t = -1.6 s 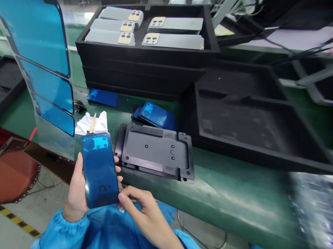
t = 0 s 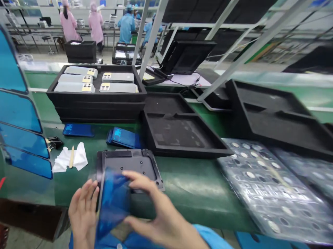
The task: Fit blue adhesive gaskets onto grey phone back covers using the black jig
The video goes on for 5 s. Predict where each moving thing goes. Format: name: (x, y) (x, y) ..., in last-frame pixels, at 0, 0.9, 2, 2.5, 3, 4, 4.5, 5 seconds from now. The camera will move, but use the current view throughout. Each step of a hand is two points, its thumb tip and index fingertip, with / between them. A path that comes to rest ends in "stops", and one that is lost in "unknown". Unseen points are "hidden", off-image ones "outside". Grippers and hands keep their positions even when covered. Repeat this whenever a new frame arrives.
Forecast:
phone back cover with blue film: (113, 204) (121, 136) hidden hidden hidden hidden hidden hidden
stack of back covers with blue gaskets: (125, 138) (119, 138) (110, 139) (149, 107) (232, 182) (221, 197) (232, 202) (149, 246)
left hand: (86, 221)/(82, 185) (87, 199)/(81, 189) (83, 201)/(78, 192) (108, 223)/(102, 208) (276, 231)/(229, 162) (243, 232)/(219, 162) (246, 243)/(210, 163) outside/(129, 202)
right hand: (124, 218)/(129, 186) (121, 141)/(119, 132) (110, 144)/(107, 135) (134, 130)/(159, 80) (203, 191)/(270, 175) (198, 191)/(193, 172) unknown

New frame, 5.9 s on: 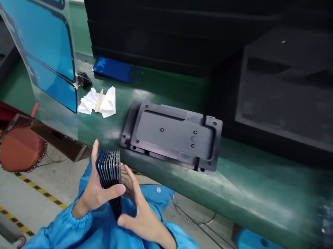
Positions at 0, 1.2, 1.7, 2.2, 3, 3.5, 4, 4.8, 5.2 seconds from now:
left hand: (123, 185)/(94, 140) (118, 176)/(97, 143) (120, 175)/(100, 142) (120, 174)/(102, 143) (121, 174)/(100, 143) (120, 173)/(102, 142) (116, 171)/(102, 143) (117, 172)/(104, 143) (118, 169)/(102, 143)
right hand: (116, 223)/(124, 164) (118, 202)/(124, 167) (120, 202)/(125, 166) (119, 203)/(125, 167) (115, 201)/(125, 165) (119, 201)/(125, 164) (117, 205)/(119, 167) (114, 203)/(121, 167) (116, 202)/(121, 167)

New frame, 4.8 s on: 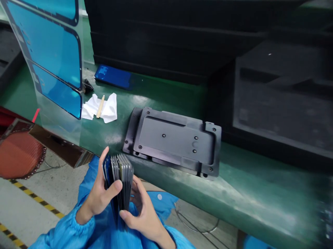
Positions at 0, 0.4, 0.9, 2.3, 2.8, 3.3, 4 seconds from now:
stack of back covers with blue gaskets: (119, 183) (119, 183) (117, 183) (99, 244) (109, 221) (120, 208) (112, 199)
left hand: (121, 178)/(106, 149) (122, 175)/(104, 148) (117, 174)/(102, 148) (118, 200)/(129, 205) unknown
right hand: (118, 212)/(124, 173) (120, 210)/(124, 173) (118, 211)/(123, 173) (124, 242)/(94, 235) (117, 233)/(98, 227) (130, 248)/(117, 226) outside/(107, 178)

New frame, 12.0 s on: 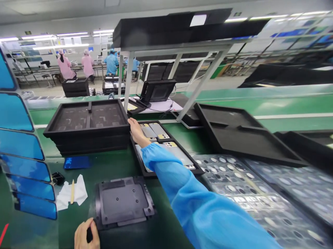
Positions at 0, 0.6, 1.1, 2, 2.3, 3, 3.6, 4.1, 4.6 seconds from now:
empty black foam tray: (89, 118) (89, 117) (89, 116) (91, 109) stops
stack of grey phone back covers: (142, 155) (142, 155) (142, 155) (142, 155) (142, 155) (142, 155) (142, 155) (158, 163) (150, 164)
left hand: (91, 222)/(93, 221) (91, 221)/(91, 219) (91, 220)/(91, 218) (80, 155)/(68, 148) unknown
right hand: (125, 119)/(125, 116) (123, 127)/(124, 123) (124, 131)/(125, 126) (178, 174)/(176, 169) (192, 172)/(186, 168) (190, 165)/(183, 164) (173, 166)/(174, 163) (139, 146)/(139, 142) (138, 149)/(139, 145)

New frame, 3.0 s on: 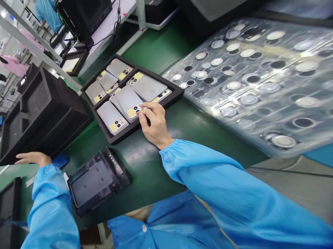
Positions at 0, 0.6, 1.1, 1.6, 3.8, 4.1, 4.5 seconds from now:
stack of grey phone back covers: (112, 118) (112, 118) (118, 122) (122, 120) (152, 191) (148, 188) (163, 197)
right hand: (141, 114)/(135, 116) (131, 124)/(131, 118) (100, 120)/(99, 115) (105, 121)/(104, 116) (116, 185)/(134, 182) (130, 182)/(132, 151) (152, 204)/(153, 161)

